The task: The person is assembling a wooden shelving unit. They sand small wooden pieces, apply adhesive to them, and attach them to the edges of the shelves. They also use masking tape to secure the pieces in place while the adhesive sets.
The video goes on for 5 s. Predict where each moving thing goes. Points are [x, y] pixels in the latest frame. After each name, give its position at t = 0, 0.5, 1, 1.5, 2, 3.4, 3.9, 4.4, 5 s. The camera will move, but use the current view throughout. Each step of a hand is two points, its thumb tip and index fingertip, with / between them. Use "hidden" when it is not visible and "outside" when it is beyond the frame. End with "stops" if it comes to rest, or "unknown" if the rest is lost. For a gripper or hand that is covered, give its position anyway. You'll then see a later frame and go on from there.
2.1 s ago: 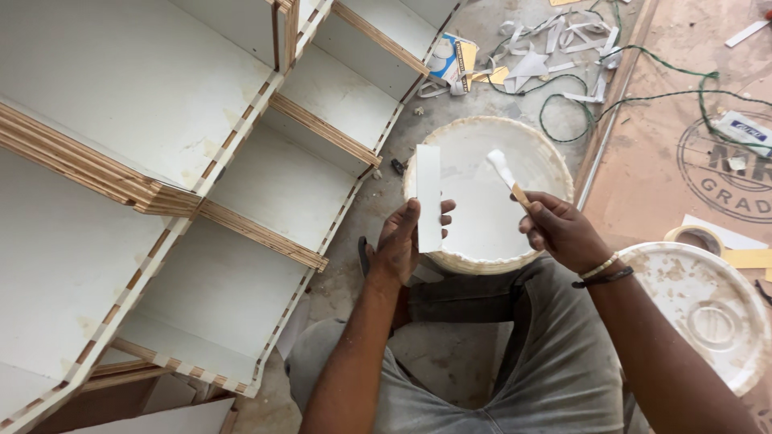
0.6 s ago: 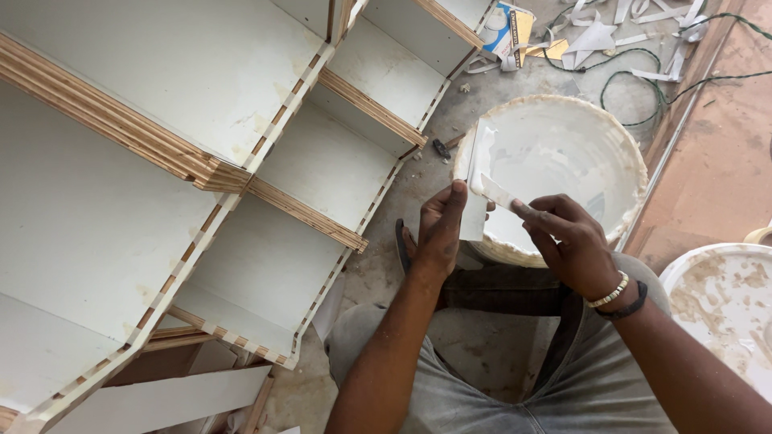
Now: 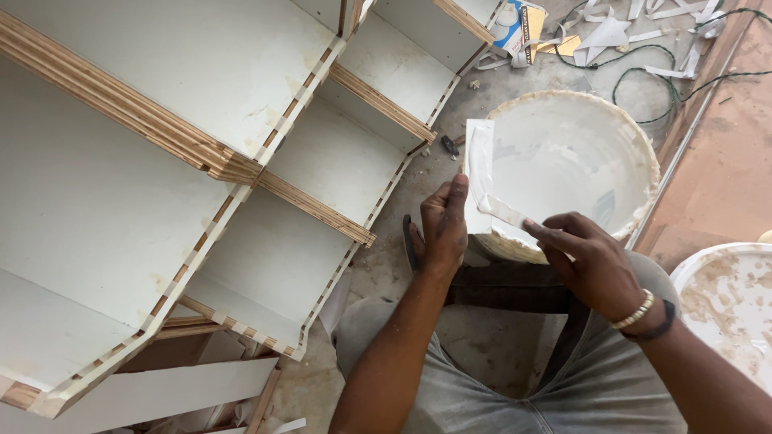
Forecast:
white and gold laminate strip: [479, 176] [484, 180] [505, 192] [482, 171] [495, 182] [545, 190] [532, 186] [537, 185] [532, 177]
thin glue spreader stick: [507, 215] [507, 232] [561, 204] [547, 188] [536, 175] [576, 203] [591, 147] [585, 119] [603, 130]
left hand: [459, 176]/[477, 197] [466, 181]/[475, 211] [486, 193]/[500, 200] [463, 173]/[472, 187] [475, 181]/[478, 182] [528, 215]/[547, 198] [505, 205]/[536, 196] [506, 201]/[536, 199] [502, 196]/[532, 191]
right hand: [543, 246]/[525, 225] [539, 248]/[524, 245] [553, 242]/[536, 235] unknown

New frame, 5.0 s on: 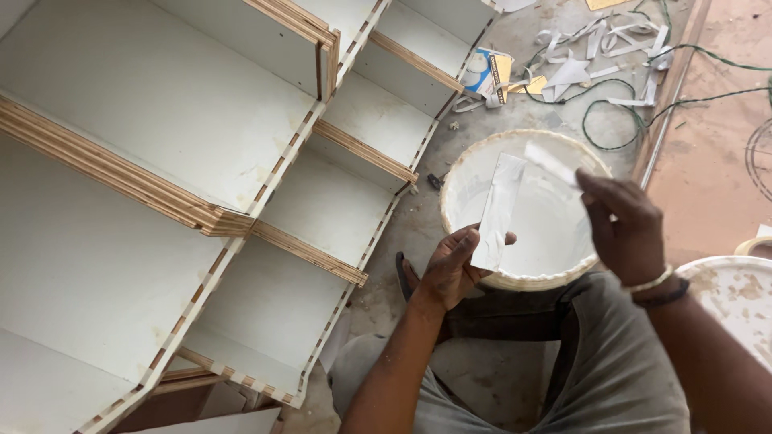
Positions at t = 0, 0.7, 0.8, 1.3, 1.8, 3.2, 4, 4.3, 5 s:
white and gold laminate strip: [498, 212] [485, 210] [486, 211] [494, 218] [475, 203] [493, 224] [471, 261] [461, 263] [462, 261]
thin glue spreader stick: [555, 166] [515, 226] [530, 195] [495, 188] [550, 215] [529, 234] [484, 247] [514, 282] [488, 278]
left hand: [472, 231]/[501, 225] [459, 229]/[484, 230] [460, 231]/[484, 234] [470, 234]/[497, 230] [461, 228]/[481, 215] [482, 240]/[486, 213] [438, 229]/[466, 221] [429, 227]/[453, 222] [430, 226]/[453, 222]
right hand: [586, 193]/[581, 172] [548, 242]/[543, 229] [560, 226]/[554, 215] [528, 211]/[523, 200] [563, 248]/[556, 233] [512, 275]/[516, 257] [509, 263]/[490, 241] [539, 295]/[518, 263] [508, 300]/[495, 280]

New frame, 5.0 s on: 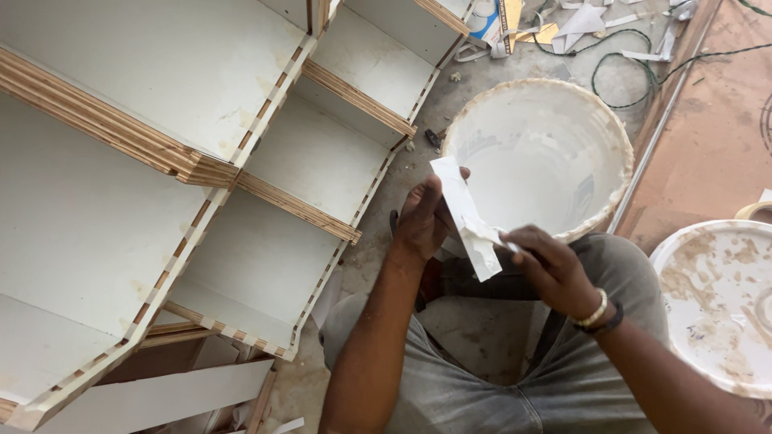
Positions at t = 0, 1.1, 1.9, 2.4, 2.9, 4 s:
thin glue spreader stick: [492, 236] [505, 255] [486, 232] [496, 232] [506, 227] [519, 277]
right hand: [511, 259]/[500, 239] [532, 280]/[518, 261] [513, 252]/[500, 234] [516, 258]/[509, 238] [540, 250]/[530, 232] [566, 294]/[545, 284]

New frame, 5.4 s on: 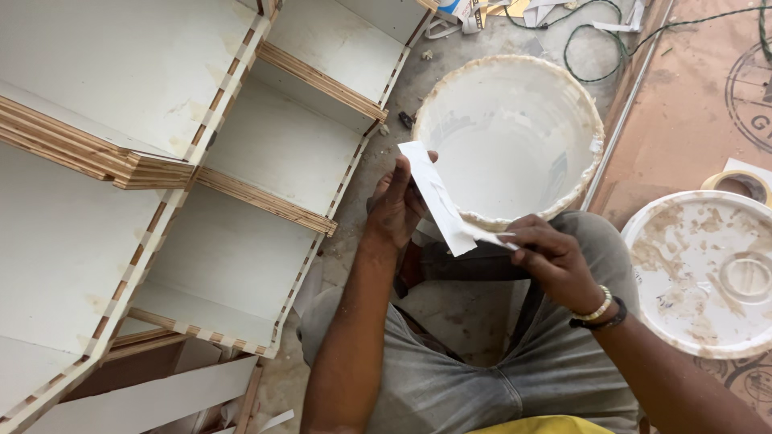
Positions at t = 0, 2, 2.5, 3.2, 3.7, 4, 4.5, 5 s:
white and gold laminate strip: [437, 199] [430, 182] [419, 180] [421, 190] [424, 193] [421, 192] [415, 174] [389, 182]
thin glue spreader stick: [490, 237] hidden [592, 66] [549, 119] [546, 123] [553, 73] outside outside
stained white bucket lid: [707, 272] [640, 122] [508, 139] [505, 132] [509, 135] [534, 88] outside outside
white adhesive bucket: [508, 142] [508, 142] [508, 142] [508, 142] [504, 154] [522, 113] [549, 5] [549, 5]
left hand: [402, 161]/[435, 159] [387, 158]/[411, 146] [375, 155]/[398, 150] [381, 161]/[404, 152] [381, 166]/[405, 156] [381, 162]/[403, 153] [363, 138]/[406, 123] [333, 204]/[376, 200]
right hand: [511, 253]/[501, 234] [705, 125]/[728, 138] [584, 107]/[605, 103] [538, 178]/[554, 158] [475, 219]/[457, 218] [491, 175]/[475, 165] [480, 140]/[448, 167] [502, 239]/[449, 261]

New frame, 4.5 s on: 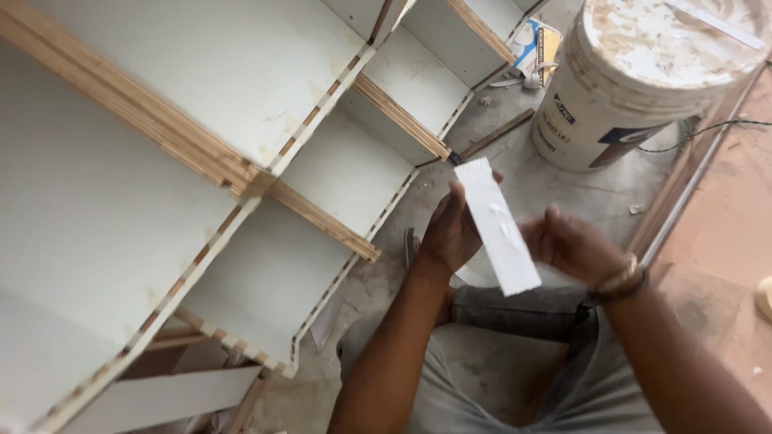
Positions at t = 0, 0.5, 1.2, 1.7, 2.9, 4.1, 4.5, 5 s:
white and gold laminate strip: [497, 227] [477, 233] [500, 323] outside hidden hidden hidden hidden
left hand: [454, 182]/[496, 175] [414, 243]/[459, 247] [445, 225]/[525, 260] outside unknown
right hand: [557, 203]/[516, 222] [592, 315]/[530, 327] [559, 317]/[454, 319] outside unknown

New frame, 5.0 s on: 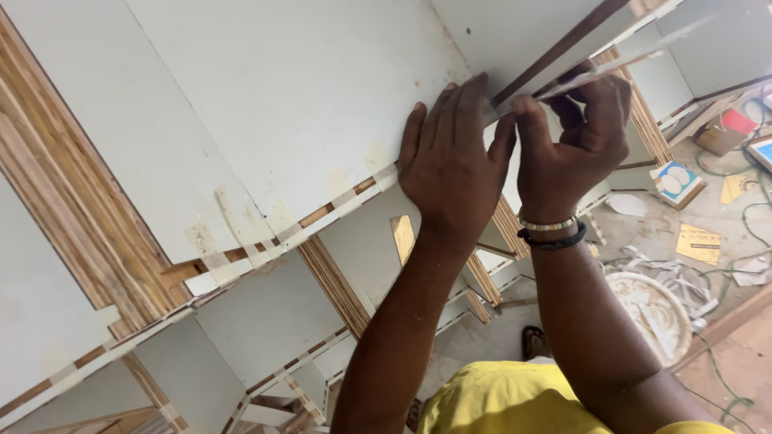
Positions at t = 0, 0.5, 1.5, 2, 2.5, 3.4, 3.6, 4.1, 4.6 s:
white and gold laminate strip: [609, 65] [590, 39] [509, 54] [510, 48] [549, 48] [514, 43] [512, 46] [515, 43] [515, 54]
left hand: [510, 110]/[475, 76] [511, 109]/[479, 86] [498, 116]/[489, 118] [497, 112]/[487, 116] [497, 112]/[484, 117] [501, 112]/[490, 117] [497, 112]/[484, 115] [506, 116]/[486, 109] [501, 110]/[490, 119]
right hand: [517, 91]/[562, 68] [507, 89]/[546, 69] [506, 101]/[527, 97] [510, 92]/[533, 69] [618, 31]/outside [500, 110]/[524, 78] [506, 98]/[525, 88] [524, 105]/[535, 84] [504, 99]/[524, 98]

